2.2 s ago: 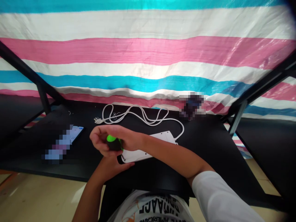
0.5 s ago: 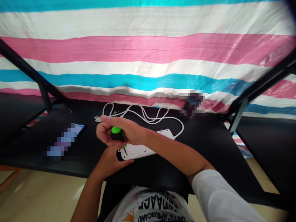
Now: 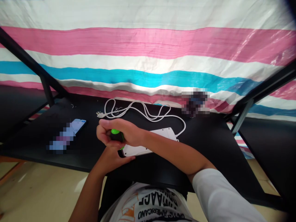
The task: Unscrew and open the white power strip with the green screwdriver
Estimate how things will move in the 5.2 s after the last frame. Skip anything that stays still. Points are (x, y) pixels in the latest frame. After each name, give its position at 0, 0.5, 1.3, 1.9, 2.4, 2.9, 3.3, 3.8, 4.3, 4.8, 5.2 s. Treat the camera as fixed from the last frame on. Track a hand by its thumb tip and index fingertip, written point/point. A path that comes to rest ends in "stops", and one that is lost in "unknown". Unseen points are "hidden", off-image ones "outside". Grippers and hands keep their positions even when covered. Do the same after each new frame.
green and black screwdriver: (117, 136) (118, 135) (117, 155) (108, 155) (107, 146) (115, 146) (146, 110) (175, 136) (176, 140) stops
right hand: (98, 118)/(108, 143) (100, 115)/(110, 141) (82, 163)/(103, 162) (70, 168)/(94, 167) (81, 137)/(96, 158) (82, 141)/(103, 146) (126, 85)/(134, 108) (171, 151)/(164, 129) (172, 151)/(167, 131) stops

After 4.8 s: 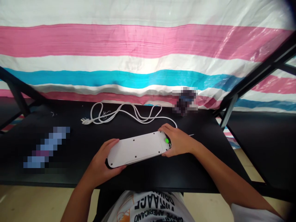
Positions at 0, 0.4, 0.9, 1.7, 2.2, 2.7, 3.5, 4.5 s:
green and black screwdriver: (167, 141) (168, 140) (172, 136) (182, 150) stops
white power strip back cover: (137, 149) (138, 147) (138, 142) (117, 133) (115, 134) (109, 139) stops
left hand: (123, 162)/(119, 141) (126, 159)/(124, 138) (126, 154)/(123, 133) (108, 144)/(101, 129) (106, 146)/(98, 132) (101, 151)/(93, 137) (100, 149)/(93, 136) (100, 154)/(92, 141)
right hand: (164, 155)/(158, 133) (163, 154)/(157, 131) (163, 151)/(159, 126) (169, 138)/(172, 144) (185, 126)/(179, 134) (182, 125)/(179, 131) (186, 121)/(182, 127) (139, 126)/(130, 123)

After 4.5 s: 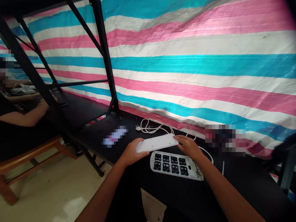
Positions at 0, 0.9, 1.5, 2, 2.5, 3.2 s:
white power strip back cover: (157, 143) (155, 144) (154, 145) (150, 142) (149, 145) (148, 144)
left hand: (147, 152)/(144, 141) (145, 151)/(141, 139) (137, 149)/(135, 144) (133, 143)/(131, 142) (131, 141)/(132, 143) (136, 148)/(131, 140)
right hand: (178, 143)/(172, 138) (178, 143)/(173, 139) (176, 144)/(172, 141) (168, 140)/(172, 142) (164, 142)/(167, 141) (213, 148)/(213, 151)

